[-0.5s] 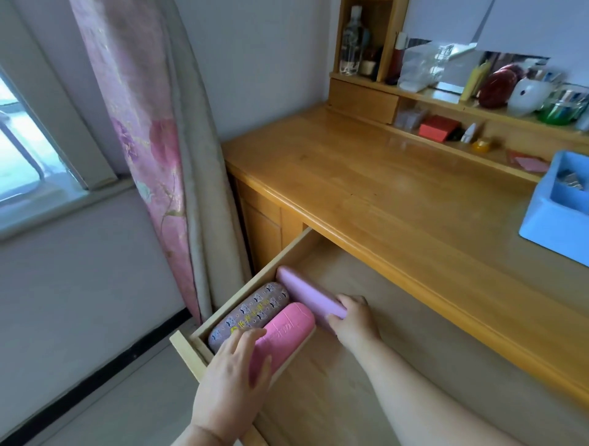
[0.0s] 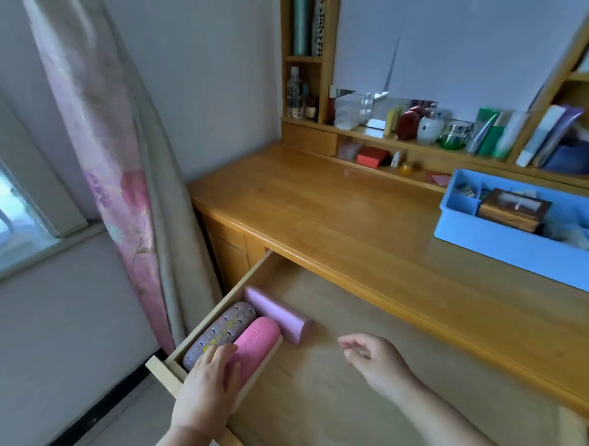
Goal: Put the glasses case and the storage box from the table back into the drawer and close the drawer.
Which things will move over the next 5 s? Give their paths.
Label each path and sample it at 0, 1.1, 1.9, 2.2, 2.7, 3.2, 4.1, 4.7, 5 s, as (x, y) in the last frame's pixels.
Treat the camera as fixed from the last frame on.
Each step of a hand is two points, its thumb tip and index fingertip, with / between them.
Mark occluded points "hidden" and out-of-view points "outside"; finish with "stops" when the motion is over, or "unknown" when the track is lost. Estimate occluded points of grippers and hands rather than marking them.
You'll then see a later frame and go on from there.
blue divided storage box: (520, 225) (520, 225) (511, 273) (521, 282) (522, 282) (522, 282) (522, 282) (510, 281) (509, 281)
small brown box with window lid: (514, 210) (514, 210) (514, 210) (467, 269) (471, 267) outside outside stops
left hand: (240, 366)/(239, 354) (503, 228)/(501, 206) (490, 304)/(486, 294) (500, 267)/(466, 239) (490, 250)/(465, 267) outside outside (417, 246)/(410, 249) (411, 250)/(411, 263)
right hand: (345, 353)/(336, 343) (559, 332)/(543, 311) outside outside outside outside outside outside outside

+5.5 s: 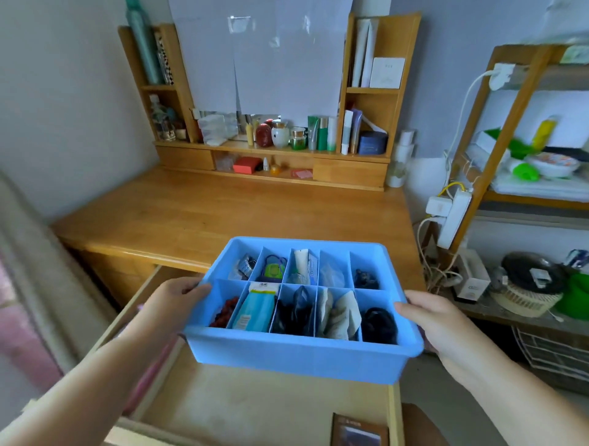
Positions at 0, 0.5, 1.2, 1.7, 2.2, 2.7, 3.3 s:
blue divided storage box: (302, 305) (283, 386) (314, 337) (314, 348) (326, 337) stops
wide wooden drawer: (244, 386) (244, 386) (244, 386) (244, 386) (244, 386) (228, 357) (253, 343)
left hand: (208, 286)/(218, 290) (185, 367)/(191, 371) (243, 323)/(251, 315) (240, 340)/(241, 327) (217, 397)/(213, 405) (195, 375)/(179, 397) (228, 314)/(218, 331)
right hand: (393, 304)/(379, 306) (378, 406)/(363, 400) (384, 344)/(385, 312) (390, 379)/(383, 373) outside outside/(290, 418) (308, 355)/(309, 356)

